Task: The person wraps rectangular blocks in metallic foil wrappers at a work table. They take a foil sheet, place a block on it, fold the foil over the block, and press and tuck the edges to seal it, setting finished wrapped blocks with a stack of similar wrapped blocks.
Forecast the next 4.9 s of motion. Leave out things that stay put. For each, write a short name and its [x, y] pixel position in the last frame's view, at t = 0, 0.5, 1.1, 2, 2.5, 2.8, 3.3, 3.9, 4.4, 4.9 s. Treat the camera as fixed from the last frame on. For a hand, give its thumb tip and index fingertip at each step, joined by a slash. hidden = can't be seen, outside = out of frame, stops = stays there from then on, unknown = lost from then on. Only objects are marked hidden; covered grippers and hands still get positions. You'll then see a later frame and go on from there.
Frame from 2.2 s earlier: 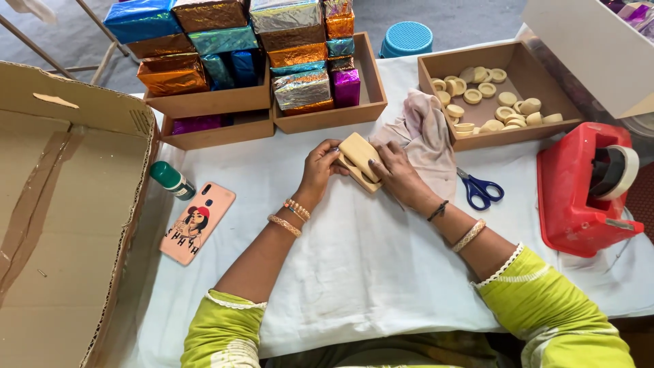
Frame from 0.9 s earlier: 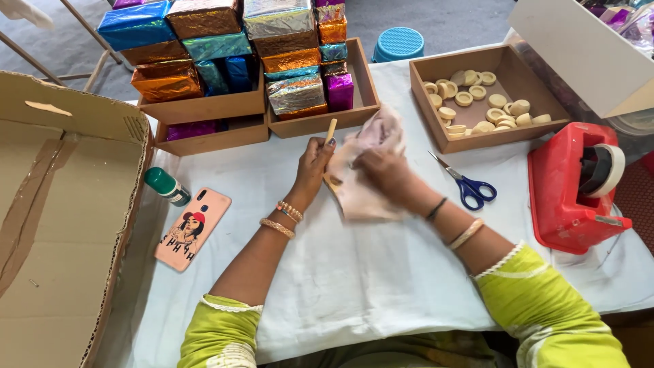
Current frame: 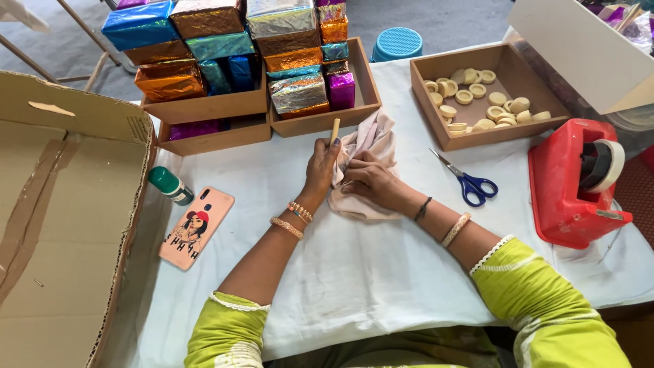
flat wooden box lid: [334, 135] [327, 144] [332, 148] [334, 158] [312, 164] stops
pale pink cloth: [366, 166] [409, 149] [416, 137] [423, 151] [423, 151] [423, 151] [423, 151] [398, 130] [348, 136] [355, 130]
small round wooden cup: hidden hidden hidden hidden hidden hidden [347, 168] [346, 169] [341, 164] [337, 159]
left hand: [336, 144]/[335, 148] [326, 136]/[331, 141] [330, 138]/[336, 144] [328, 152]/[324, 143] [359, 167]/[357, 163] [359, 159]/[358, 155] [349, 146]/[362, 142] [336, 137]/[365, 142] [309, 133]/[340, 128] [327, 135]/[344, 131]
right hand: [344, 190]/[347, 183] [416, 133]/[411, 125] [380, 161]/[380, 149] [470, 86]/[479, 67] [447, 99]/[450, 88] [446, 76]/[454, 67] [358, 148]/[351, 117] [388, 125]/[386, 104] [335, 167]/[327, 153] [341, 154]/[339, 137]

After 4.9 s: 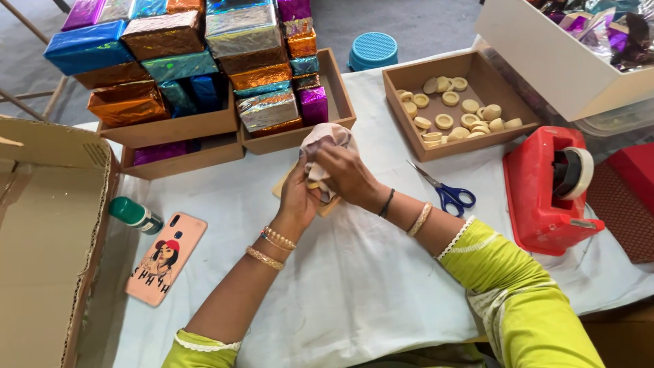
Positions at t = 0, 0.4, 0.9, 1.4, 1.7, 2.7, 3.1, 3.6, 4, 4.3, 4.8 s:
flat wooden box lid: [283, 186] [283, 186] [283, 186] [283, 186] [283, 186] [283, 186] [283, 186] [283, 186] [283, 186] [283, 186] [298, 180]
pale pink cloth: [327, 151] [355, 119] [359, 138] [334, 166] [409, 144] [428, 117] [356, 193] [308, 144] [357, 167] [427, 162] [448, 173]
small round wooden cup: [331, 170] [329, 169] [342, 184] stops
small round wooden cup: hidden hidden hidden hidden hidden hidden [325, 162] [329, 167] [332, 172] [326, 197] [328, 202]
left hand: [301, 153]/[319, 148] [324, 166]/[323, 157] [314, 155]/[319, 156] [292, 153]/[300, 150] [315, 161]/[314, 157] [325, 166]/[321, 162] [338, 174]/[325, 148] [321, 168]/[312, 147] [337, 183]/[329, 159] [327, 213]/[334, 183] [315, 158]/[326, 170]
right hand: [316, 174]/[313, 157] [358, 105]/[362, 98] [340, 125]/[345, 110] [313, 179]/[305, 157] [380, 109]/[395, 116] [407, 86]/[411, 84] [328, 163]/[334, 147] [320, 179]/[300, 160] [338, 131]/[341, 124] [386, 130]/[398, 118] [323, 181]/[317, 163]

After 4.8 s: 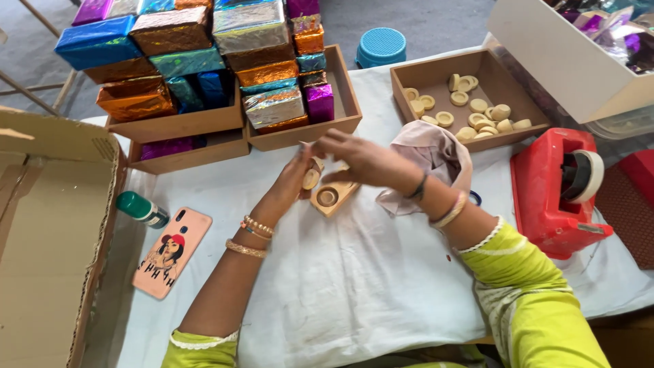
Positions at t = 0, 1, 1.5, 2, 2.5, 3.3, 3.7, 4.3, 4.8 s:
wooden box base with two round recesses: [334, 192] [334, 192] [334, 192] [349, 190] [335, 182] [325, 185] [328, 184] stops
flat wooden box lid: [296, 177] [326, 164] [344, 176] [344, 182] [331, 175] [321, 178] [325, 177] [329, 175] [330, 175]
pale pink cloth: [429, 162] [429, 162] [429, 162] [429, 162] [429, 162] [395, 162] [401, 176] [390, 160] [403, 165]
small round wooden cup: [311, 178] [418, 107] stops
left hand: [316, 153]/[327, 166] [327, 185]/[319, 157] [342, 200]/[340, 179] [333, 214]/[335, 174] [318, 195]/[317, 162] [314, 199]/[312, 164] [325, 199]/[308, 149] [317, 202]/[312, 155] [319, 202]/[316, 161]
right hand: [323, 176]/[317, 158] [359, 141]/[363, 133] [349, 153]/[355, 157] [348, 172]/[355, 165] [350, 188]/[335, 161] [362, 139]/[357, 127] [317, 187]/[315, 175] [365, 137]/[364, 129] [381, 154]/[376, 133]

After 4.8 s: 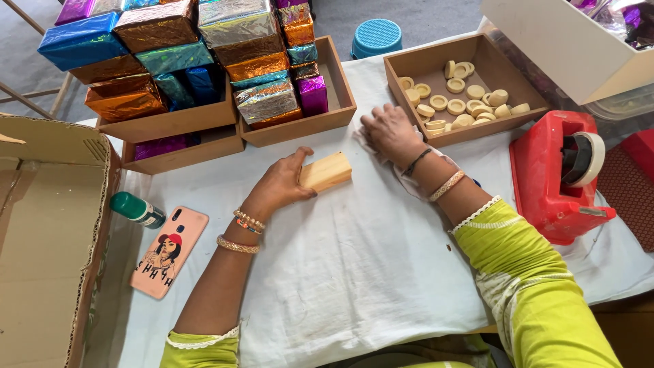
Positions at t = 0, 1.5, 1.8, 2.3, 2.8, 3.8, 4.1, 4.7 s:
left hand: [316, 196]/[311, 155] [318, 197]/[312, 157] [316, 197]/[310, 161] [314, 199]/[308, 156] [311, 173]/[306, 155] outside [652, 24]/[630, 27] [631, 27]/[617, 12]
right hand: [377, 145]/[371, 124] [370, 122]/[369, 108] [355, 175]/[343, 152] [354, 184]/[335, 150] [475, 27]/outside [617, 7]/outside [630, 8]/outside outside

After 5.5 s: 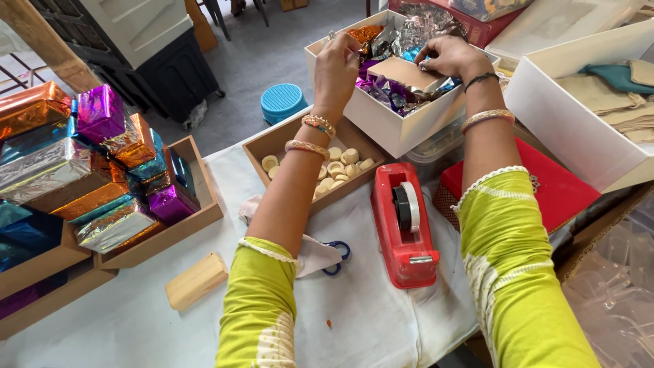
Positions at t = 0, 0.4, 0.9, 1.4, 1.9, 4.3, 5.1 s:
blue and silver foil sheet: [413, 53] [416, 50] [418, 33] [417, 42] [415, 40] hidden outside
brown cardboard piece: [405, 73] [405, 73] [415, 69] [417, 73] [420, 78] [363, 88] [363, 88]
left hand: [354, 52]/[356, 45] [397, 67]/[392, 57] [412, 88]/[404, 54] [414, 95]/[425, 57] [417, 103]/[427, 62] [129, 222]/[133, 196] [186, 319]/[173, 295]
right hand: [421, 65]/[418, 58] [422, 59]/[421, 48] [420, 42]/[429, 42] [426, 35]/[423, 34] [422, 33]/[427, 35] unknown

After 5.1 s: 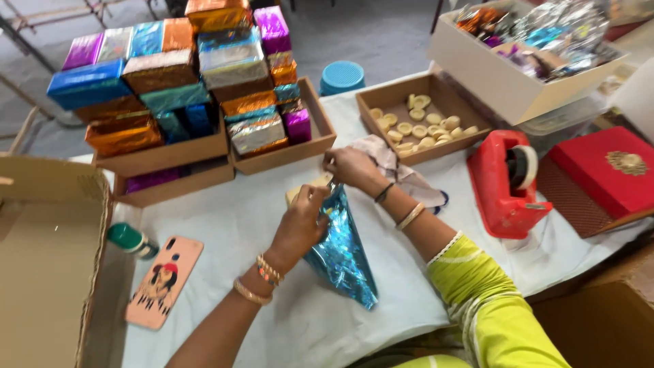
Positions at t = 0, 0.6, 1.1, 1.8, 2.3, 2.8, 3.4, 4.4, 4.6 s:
wooden box base with two round recesses: [307, 193] hidden hidden [349, 153] [317, 222] [319, 224] [322, 217] stops
flat wooden box lid: [306, 188] hidden hidden [348, 145] [313, 215] [315, 217] [319, 210] [317, 207] [317, 205]
blue and silver foil sheet: [340, 243] [328, 224] [325, 244] [326, 240] [323, 239] [306, 230] stops
left hand: [327, 218]/[326, 194] [283, 188]/[294, 182] [283, 192]/[297, 190] [285, 197]/[298, 195] [281, 196]/[296, 187] [288, 187]/[289, 183] [313, 230]/[303, 209] [305, 228]/[299, 199] [303, 229]/[296, 201]
right hand: [325, 170]/[327, 169] [345, 197]/[337, 171] [351, 193]/[340, 178] [365, 175]/[355, 144] [335, 227]/[312, 198] [325, 219]/[316, 198] [335, 228]/[316, 203] [335, 222]/[317, 193] [332, 224]/[316, 193]

